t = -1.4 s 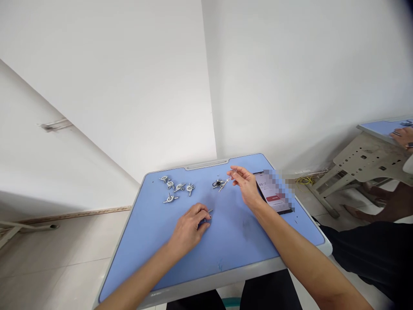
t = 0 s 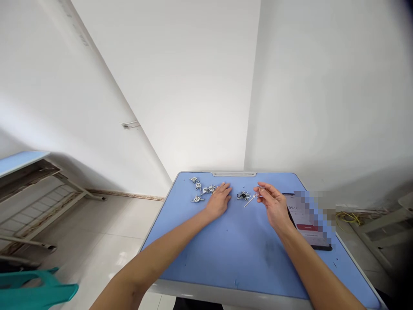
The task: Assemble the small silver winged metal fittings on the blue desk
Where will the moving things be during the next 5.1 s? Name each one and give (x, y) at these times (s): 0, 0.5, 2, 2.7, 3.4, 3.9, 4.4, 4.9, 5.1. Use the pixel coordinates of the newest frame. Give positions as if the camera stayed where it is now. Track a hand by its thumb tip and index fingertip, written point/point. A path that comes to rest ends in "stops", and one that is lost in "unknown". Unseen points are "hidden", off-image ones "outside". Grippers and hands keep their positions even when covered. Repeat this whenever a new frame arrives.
small clear-handled screwdriver: (252, 199) (252, 199) (240, 209) (228, 214) (230, 215) (227, 216) (223, 218) (220, 219) (223, 217)
silver winged fitting with black core: (212, 189) (212, 189) (219, 224) (222, 226) (225, 226) (221, 225) (218, 224) (224, 228) (225, 228)
left hand: (228, 196)/(233, 189) (230, 186)/(229, 177) (215, 227)/(223, 218) (223, 231)/(223, 226) (224, 230)/(225, 226) (219, 221)/(223, 220) (225, 232)/(222, 224) (224, 234)/(227, 226) (224, 233)/(227, 227)
right hand: (259, 187)/(257, 184) (258, 187)/(257, 184) (246, 197)/(245, 192) (234, 210)/(228, 205) (234, 210)/(226, 205) unknown

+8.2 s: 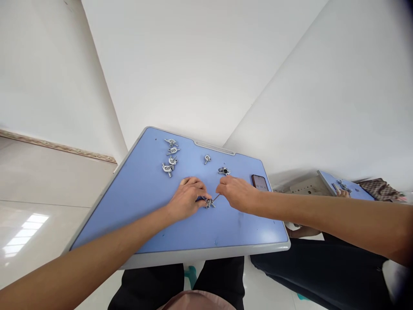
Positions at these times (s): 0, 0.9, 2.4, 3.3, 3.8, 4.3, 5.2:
right hand: (228, 193)/(220, 198) (226, 197)/(223, 197) (215, 197)/(212, 198) unknown

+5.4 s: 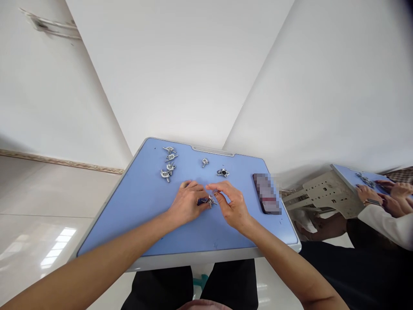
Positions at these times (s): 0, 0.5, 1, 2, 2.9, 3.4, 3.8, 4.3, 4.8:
small clear-handled screwdriver: (210, 193) (215, 192) hidden hidden hidden hidden hidden hidden (221, 208)
silver winged fitting with black core: (210, 201) (211, 201) (209, 203) (212, 188) (206, 176) (208, 178) (207, 177) stops
silver winged metal fitting: (165, 174) (165, 174) (165, 174) (165, 174) (165, 174) (165, 174) (167, 174) (188, 203) (200, 209)
small silver cap plate: hidden hidden (207, 198) (200, 180) (195, 181) stops
left hand: (207, 203)/(208, 202) (207, 203)/(207, 204) (205, 201)/(208, 200) (197, 180)/(199, 181) (186, 169)/(191, 168) (193, 170)/(198, 172) (170, 171)/(172, 168) (184, 206)/(197, 195) (199, 217)/(202, 205)
right hand: (217, 192)/(206, 189) (221, 191)/(213, 187) (236, 190)/(229, 188) (219, 190)/(217, 192) (212, 179)/(210, 181) (214, 180)/(211, 183) (214, 180)/(210, 183) (224, 189)/(219, 178) (222, 201)/(220, 203)

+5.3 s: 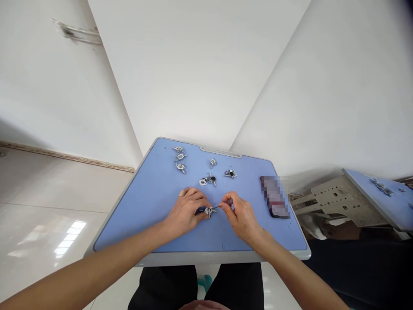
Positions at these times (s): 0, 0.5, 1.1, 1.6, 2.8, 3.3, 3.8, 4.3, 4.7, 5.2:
right hand: (222, 202)/(223, 204) (223, 200)/(224, 203) (221, 207)/(218, 211) (223, 199)/(220, 198) (225, 196)/(216, 188) (221, 195)/(225, 186) (223, 198)/(217, 187) (222, 202)/(213, 197) (223, 202)/(213, 199) (222, 202)/(212, 201)

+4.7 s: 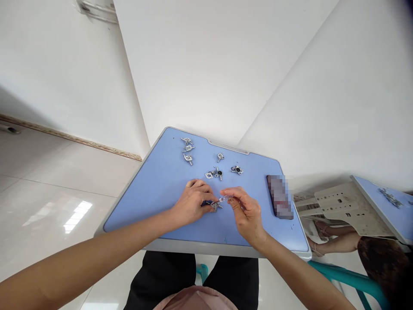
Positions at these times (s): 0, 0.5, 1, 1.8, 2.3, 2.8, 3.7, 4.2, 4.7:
right hand: (231, 197)/(221, 194) (230, 197)/(220, 196) (229, 197)/(218, 196) (223, 193)/(214, 178) (222, 195)/(221, 174) (221, 200)/(210, 189) (220, 201)/(216, 201) (224, 199)/(213, 191) (222, 202)/(213, 185)

